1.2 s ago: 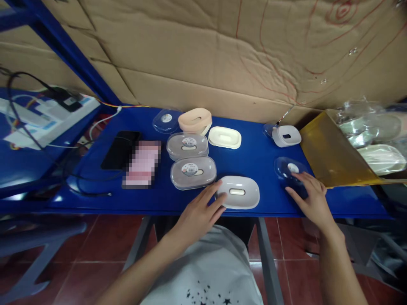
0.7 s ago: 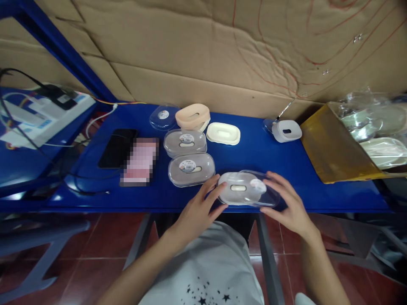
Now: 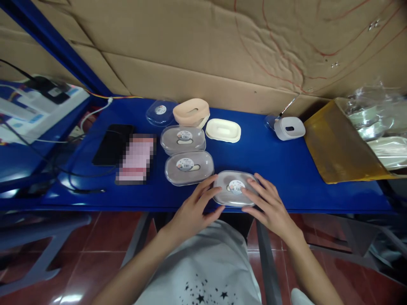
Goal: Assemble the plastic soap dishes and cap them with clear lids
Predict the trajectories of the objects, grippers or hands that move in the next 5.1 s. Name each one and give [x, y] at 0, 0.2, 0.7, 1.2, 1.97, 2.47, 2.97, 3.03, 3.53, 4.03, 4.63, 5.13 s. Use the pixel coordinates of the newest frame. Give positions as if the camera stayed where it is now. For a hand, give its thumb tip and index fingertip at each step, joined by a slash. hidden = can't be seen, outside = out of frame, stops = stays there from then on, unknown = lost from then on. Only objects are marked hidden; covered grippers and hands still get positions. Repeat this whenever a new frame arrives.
gray slotted soap dish tray: [234, 189] [233, 189] [237, 187] [238, 185] [289, 164] [297, 158] stops
gray slotted soap dish tray: [189, 168] [189, 168] [189, 168] [189, 168] [250, 158] [263, 144] [260, 138] stops
gray slotted soap dish tray: [183, 141] [183, 141] [183, 141] [183, 141] [183, 141] [215, 170] [268, 177] [267, 178] [266, 167] stops
gray slotted soap dish tray: [290, 128] [290, 128] [290, 128] [290, 128] [290, 128] [290, 128] [285, 122] [283, 118] [210, 173] [201, 182] [214, 186] [214, 186]
clear lid with sticker: [235, 186] [234, 186] [238, 185] [239, 183] [290, 162] [299, 157] stops
clear lid with sticker: [188, 165] [188, 165] [188, 165] [188, 165] [249, 156] [263, 141] [261, 135] stops
clear lid with sticker: [184, 137] [184, 137] [184, 137] [184, 137] [184, 137] [216, 168] [270, 176] [269, 176] [267, 165] stops
clear lid with sticker: [272, 122] [272, 122] [272, 122] [272, 122] [272, 122] [272, 122] [272, 122] [272, 122] [277, 121] [279, 120] [247, 170] [241, 152]
cream soap dish base: [223, 130] [223, 130] [223, 130] [223, 130] [223, 130] [223, 130] [223, 130] [223, 130] [223, 130] [223, 130] [223, 131] [188, 157]
left hand: [221, 204]/[222, 189] [223, 205]/[221, 190] [227, 204]/[232, 186] [229, 200]/[234, 184] [236, 178]/[253, 161] [211, 186]/[221, 172] [259, 200]/[274, 178] [252, 196]/[264, 174] [209, 189]/[209, 174] [187, 197]/[199, 188] [210, 146]/[217, 138] [179, 172]/[184, 169]
right hand: [245, 207]/[242, 190] [244, 207]/[241, 190] [247, 206]/[245, 190] [246, 204]/[246, 187] [286, 184]/[303, 166] [260, 165]/[258, 150] [282, 129]/[285, 122] [281, 127]/[284, 120] [258, 134]/[256, 129] [276, 125]/[285, 119] [242, 186]/[253, 167] [226, 186]/[223, 163]

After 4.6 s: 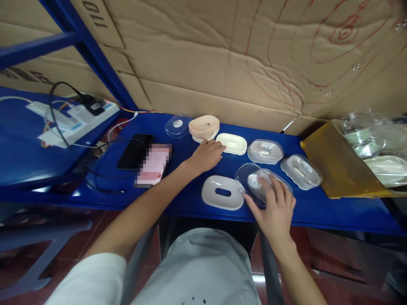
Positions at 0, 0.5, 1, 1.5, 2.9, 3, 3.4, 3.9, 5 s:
gray slotted soap dish tray: [223, 192] [223, 192] [237, 199] [209, 173] [210, 181] [210, 182] [210, 183] [209, 183] [205, 172]
clear lid with sticker: [253, 180] [248, 163] [247, 162] [247, 162] [247, 162] [247, 162] [247, 162] [247, 162] [212, 178]
cream soap dish base: [231, 144] [201, 165] [205, 176] [209, 175] [210, 182] [210, 183] [211, 183] [211, 183] hidden
left hand: [219, 156]/[225, 150] [191, 178]/[195, 176] [196, 197]/[199, 185] [197, 187]/[199, 173] [202, 197]/[201, 191] [202, 197]/[201, 192] [201, 197]/[202, 193] [202, 199]/[204, 193] [205, 200]/[206, 168]
right hand: [249, 195]/[259, 177] [234, 194]/[232, 172] [244, 218]/[247, 205] [216, 189]/[218, 180] [226, 195]/[222, 187] [225, 196]/[222, 188] [225, 197]/[222, 190] [224, 200]/[220, 191] [227, 199]/[220, 184]

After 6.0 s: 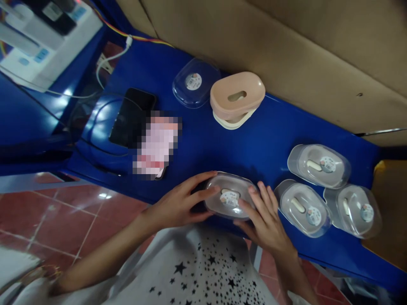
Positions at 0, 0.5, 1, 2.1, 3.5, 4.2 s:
gray slotted soap dish tray: [303, 208] [311, 197] [348, 185] stops
gray slotted soap dish tray: [230, 197] [279, 228] [354, 236] stops
peach slotted soap dish tray: [237, 95] [237, 95] [237, 95] [277, 170] [242, 188] [255, 167]
clear lid with sticker: [307, 210] [316, 198] [356, 186] stops
clear lid with sticker: [230, 198] [280, 230] [363, 240] stops
clear lid with sticker: [193, 83] [193, 83] [193, 83] [193, 83] [193, 83] [244, 155]
cream soap dish base: [233, 121] [233, 121] [233, 121] [241, 194] [240, 186] hidden
left hand: [211, 210]/[221, 189] [240, 225]/[255, 214] [269, 186]/[289, 165] [222, 202]/[237, 190] [216, 188]/[225, 171] [231, 171]/[254, 147]
right hand: [239, 220]/[236, 205] [296, 216]/[296, 203] [278, 251]/[266, 242] [270, 190]/[276, 173] [251, 208]/[249, 195] [262, 203]/[285, 184]

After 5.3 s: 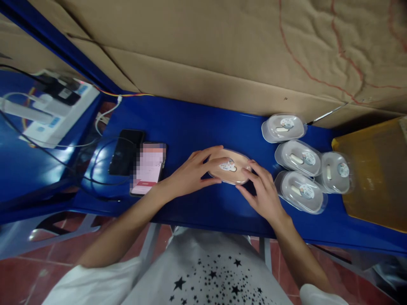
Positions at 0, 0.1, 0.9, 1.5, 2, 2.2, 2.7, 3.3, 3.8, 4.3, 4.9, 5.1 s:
gray slotted soap dish tray: [298, 158] [298, 158] [298, 158] [298, 158] [298, 158] [298, 158] [298, 158] [298, 158] [298, 158] [298, 158] [298, 161] [290, 171]
gray slotted soap dish tray: [300, 191] [300, 191] [300, 191] [300, 191] [300, 191] [300, 191] [295, 189] [236, 197] [239, 194] [219, 163] [210, 147] [197, 142]
peach slotted soap dish tray: [229, 167] [229, 167] [228, 171] [224, 169] [225, 162] [220, 148] [205, 115] stops
clear lid with sticker: [301, 158] [301, 158] [301, 158] [301, 158] [301, 158] [301, 158] [301, 158] [301, 158] [301, 158] [301, 158] [302, 160] [295, 171]
clear lid with sticker: [303, 191] [303, 191] [303, 191] [303, 191] [303, 191] [303, 191] [299, 190] [256, 167] [256, 167] [256, 167] [256, 167] [250, 171]
clear lid with sticker: [228, 165] [229, 165] [226, 172] [243, 142] [268, 131] stops
cream soap dish base: hidden hidden hidden hidden hidden hidden hidden [234, 195] [234, 193] [242, 195] [237, 131] [237, 131]
cream soap dish base: hidden hidden hidden [224, 171] [224, 185] [221, 175] [208, 154] [194, 158] stops
left hand: [219, 179]/[230, 160] [219, 179]/[229, 161] [216, 184]/[227, 168] [212, 184]/[220, 172] [220, 184]/[225, 170] [219, 190]/[228, 180] [224, 183]/[233, 176] [233, 213]/[239, 204] [238, 210]/[240, 203] [220, 182]/[222, 178] [229, 182]/[240, 176] [249, 201]/[261, 197]
right hand: [239, 186]/[241, 169] [239, 186]/[241, 168] [235, 191]/[235, 176] [254, 154]/[258, 142] [225, 183]/[222, 171] [231, 159]/[228, 148] [287, 203]/[298, 178] [279, 169]/[278, 160] [253, 202]/[258, 183] [263, 199]/[262, 191] [294, 175]/[302, 156] [298, 181]/[301, 162]

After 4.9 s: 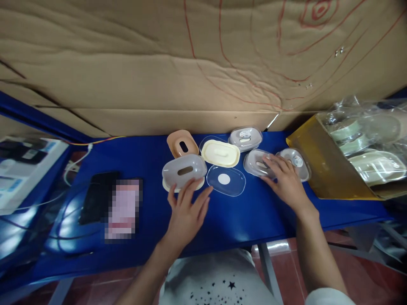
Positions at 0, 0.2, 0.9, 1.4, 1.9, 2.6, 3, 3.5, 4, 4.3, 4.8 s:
gray slotted soap dish tray: [294, 164] [294, 164] [294, 164] [294, 164] [294, 164] [294, 164] [294, 164] [294, 164] [294, 164] [287, 165] [280, 175]
gray slotted soap dish tray: [245, 139] [245, 139] [245, 139] [245, 139] [245, 139] [238, 152] [240, 153] [241, 149] [253, 139] [258, 140] [258, 140]
gray slotted soap dish tray: [260, 164] [254, 174] [242, 183] [244, 163] [226, 181] stops
gray slotted soap dish tray: [184, 170] [161, 170] stops
clear lid with sticker: [296, 163] [296, 163] [296, 163] [296, 163] [296, 163] [296, 163] [296, 163] [296, 163] [296, 163] [288, 164] [283, 174]
clear lid with sticker: [245, 136] [245, 136] [245, 136] [245, 136] [242, 146] [261, 143] stops
clear lid with sticker: [262, 162] [256, 172] [253, 181] stops
clear lid with sticker: [226, 180] [223, 183] [211, 182] [199, 185] stops
cream soap dish base: hidden hidden [236, 195] [235, 205] [233, 209] [233, 212] [233, 213] [231, 213] [231, 215] stops
left hand: [204, 198]/[212, 190] [228, 212]/[237, 204] [226, 218]/[233, 209] [231, 224]/[232, 218] [227, 228]/[229, 220] [231, 230]/[231, 222] [230, 230]/[230, 223] [229, 230]/[230, 224] [229, 232]/[228, 227] stops
right hand: [261, 176]/[262, 158] [263, 180]/[261, 163] [246, 196]/[239, 183] [260, 150]/[255, 141] [244, 159]/[240, 143] [238, 158]/[238, 149] [238, 164]/[233, 154] [240, 162]/[235, 152] [260, 134]/[258, 133] [283, 151]/[289, 143] [286, 173]/[289, 162]

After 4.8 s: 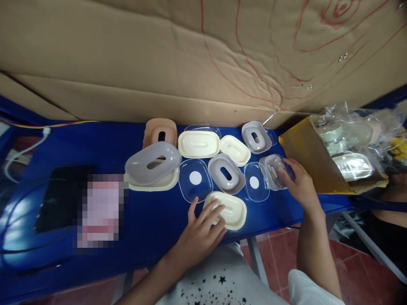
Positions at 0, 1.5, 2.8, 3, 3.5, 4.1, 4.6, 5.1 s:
gray slotted soap dish tray: [275, 171] [279, 164] [285, 158] stops
gray slotted soap dish tray: [226, 173] [226, 173] [226, 173] [217, 173] [228, 186] [217, 242] [220, 230] [222, 224]
clear lid with sticker: [278, 170] [292, 156] hidden hidden hidden hidden hidden hidden
cream soap dish base: [226, 210] [226, 211] [217, 213] [222, 208] [224, 223] [220, 213] [223, 226] [223, 225]
left hand: [226, 227]/[224, 226] [225, 228]/[223, 227] [206, 243]/[213, 234] [202, 241]/[211, 234] [214, 243]/[216, 234] [217, 258]/[213, 238] [214, 248]/[209, 241] [211, 242]/[210, 237]
right hand: [280, 169]/[282, 160] [291, 173]/[287, 163] [226, 210]/[217, 200] [227, 195]/[224, 188] [243, 202]/[250, 201] [257, 228]/[251, 202] [235, 240]/[233, 234] [234, 239]/[232, 234]

